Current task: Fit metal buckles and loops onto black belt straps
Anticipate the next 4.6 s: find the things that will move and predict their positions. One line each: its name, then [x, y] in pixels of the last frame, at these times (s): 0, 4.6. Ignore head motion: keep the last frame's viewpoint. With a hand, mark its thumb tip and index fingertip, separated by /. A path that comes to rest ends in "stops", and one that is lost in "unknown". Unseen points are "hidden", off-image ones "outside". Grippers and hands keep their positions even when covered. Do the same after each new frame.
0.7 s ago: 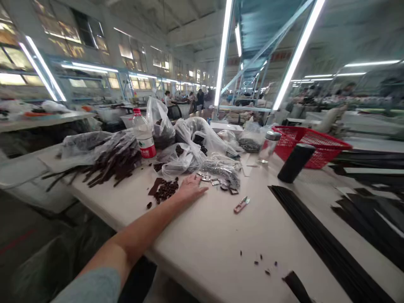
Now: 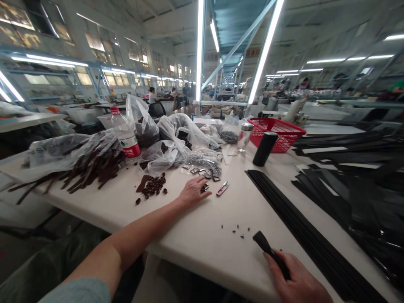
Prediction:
clear plastic bag of black loops: [175, 145] [180, 131]
left hand: [210, 193]/[208, 181] [185, 129]/[185, 133]

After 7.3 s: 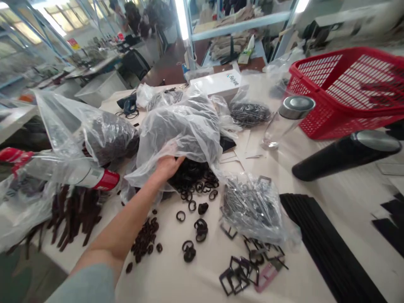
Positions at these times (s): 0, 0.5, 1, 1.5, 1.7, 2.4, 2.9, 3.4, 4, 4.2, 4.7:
clear plastic bag of black loops: [177, 143] [179, 144] [165, 164] stops
bunch of black belt loops: [191, 175] [198, 177] [201, 194] [198, 205] stops
left hand: [184, 153]/[182, 145] [196, 157]/[194, 149] [204, 181]/[197, 165] [197, 266]/[193, 240] [193, 272]/[189, 251] [194, 298]/[193, 273] outside outside [198, 284]/[198, 278] [191, 258]/[191, 251] [190, 256]/[185, 255]

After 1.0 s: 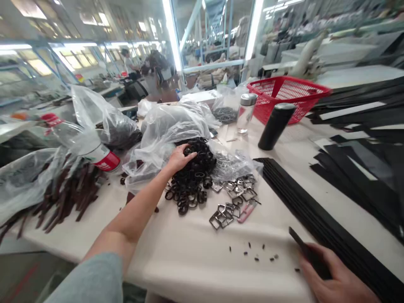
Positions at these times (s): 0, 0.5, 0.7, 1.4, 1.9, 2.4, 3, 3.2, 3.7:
black belt strap: [309, 253] [300, 240] [300, 240] [295, 256] outside outside outside outside outside
left hand: [195, 153]/[189, 145] [191, 212]/[187, 190] [187, 225]/[184, 208] [189, 235]/[188, 217] outside/[220, 295] outside [192, 220]/[192, 218] [186, 212]/[185, 207] [185, 205]/[180, 208]
right hand: [296, 251]/[301, 247] [296, 245]/[299, 238] [296, 244]/[300, 237] [287, 261]/[292, 250] outside outside outside outside outside

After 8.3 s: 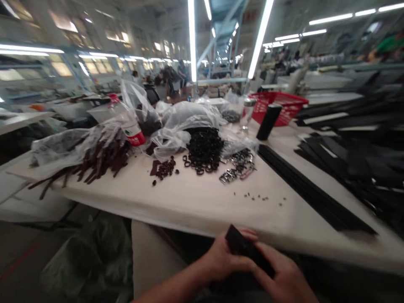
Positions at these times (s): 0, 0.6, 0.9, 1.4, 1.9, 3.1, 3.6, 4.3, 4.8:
black belt strap: [247, 250] [247, 248] [252, 248] [261, 250] [260, 249] [262, 226] [262, 229] [257, 232] [256, 232]
metal buckle: hidden hidden hidden hidden [227, 178] [238, 204] [239, 207] [241, 213] [245, 217]
left hand: [262, 278]/[254, 242] [239, 236]/[235, 219] [245, 233]/[238, 214] [221, 180]/[226, 181] [222, 181]/[227, 182] [238, 215]/[233, 208] [245, 213]/[239, 221] [238, 212]/[237, 212] [242, 213]/[245, 210]
right hand: [249, 262]/[245, 246] [242, 255]/[242, 235] [250, 254]/[247, 239] [260, 255]/[257, 245] [260, 253]/[257, 242] [258, 230]/[262, 223] [260, 234]/[263, 226] [256, 239]/[258, 231] [254, 238]/[256, 232]

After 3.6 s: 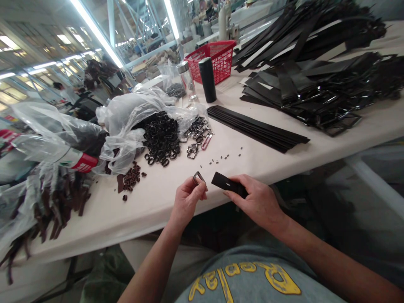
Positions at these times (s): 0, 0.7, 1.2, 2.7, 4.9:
black belt strap: [229, 185] [227, 189] [224, 191] [215, 190] [220, 210]
metal buckle: [199, 179] [208, 181] [210, 184] [222, 194] hidden
left hand: [204, 182]/[205, 191] [205, 182]/[205, 182] [206, 182]/[209, 177] [219, 193]/[217, 190] [216, 217]/[212, 221]
right hand: [228, 190]/[229, 182] [228, 195]/[227, 187] [225, 196]/[226, 190] [225, 201]/[223, 208] [222, 216]/[228, 222]

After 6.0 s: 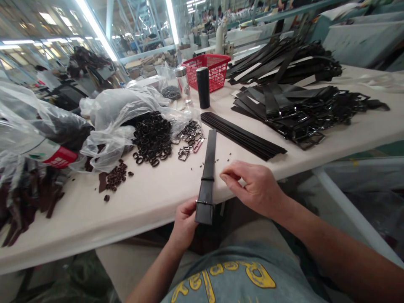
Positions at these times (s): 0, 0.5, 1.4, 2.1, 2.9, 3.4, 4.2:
black belt strap: [207, 178] [214, 169] [221, 156] [210, 164] [210, 173] [211, 171] [207, 180]
metal buckle: [204, 203] [218, 200] [229, 181] [220, 195] [222, 200] hidden hidden
black belt loop: [207, 179] [215, 172] [222, 154] [210, 163] [208, 170] [210, 169] hidden
black belt loop: hidden hidden [154, 164] [196, 174] [215, 184] [219, 194] [217, 192]
left hand: [206, 209]/[209, 210] [219, 204]/[223, 202] [156, 166]/[156, 165] [194, 176]/[191, 180] [215, 191]/[212, 183] [217, 200]/[222, 192] [197, 166]/[207, 170]
right hand: [222, 179]/[220, 182] [215, 200]/[206, 194] [225, 175]/[220, 178] [214, 186]/[214, 195] [215, 192]/[212, 196] [216, 204]/[213, 201] [219, 197]/[221, 206]

